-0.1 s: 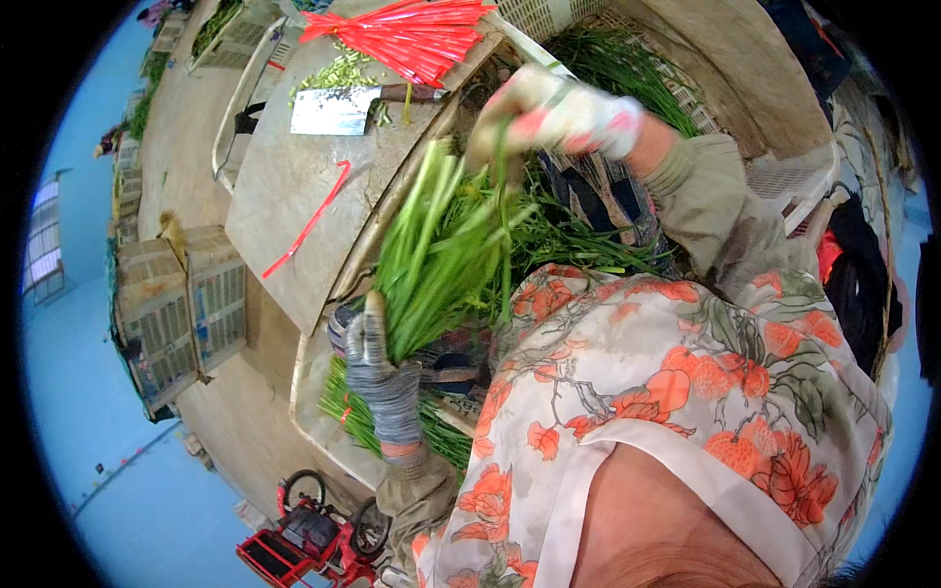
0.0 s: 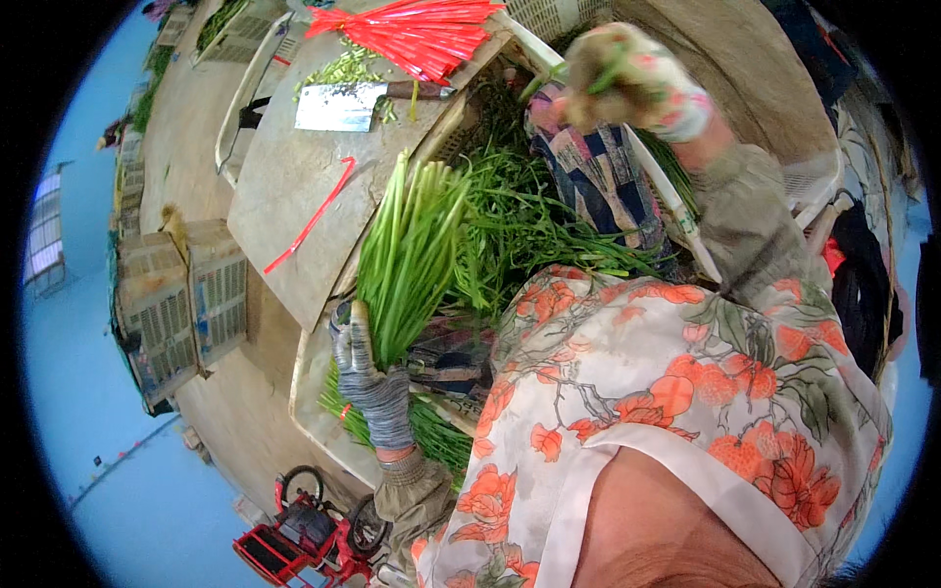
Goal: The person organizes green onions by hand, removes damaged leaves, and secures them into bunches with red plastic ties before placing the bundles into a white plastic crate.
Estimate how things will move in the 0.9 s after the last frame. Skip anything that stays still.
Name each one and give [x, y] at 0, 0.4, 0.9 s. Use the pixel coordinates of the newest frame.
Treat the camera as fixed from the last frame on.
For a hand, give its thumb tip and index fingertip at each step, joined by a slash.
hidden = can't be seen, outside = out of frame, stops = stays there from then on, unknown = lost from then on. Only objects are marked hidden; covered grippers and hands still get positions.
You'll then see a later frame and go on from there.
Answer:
right hand: [595, 74]/[550, 97] [477, 234]/[479, 180] [498, 133]/[493, 120]

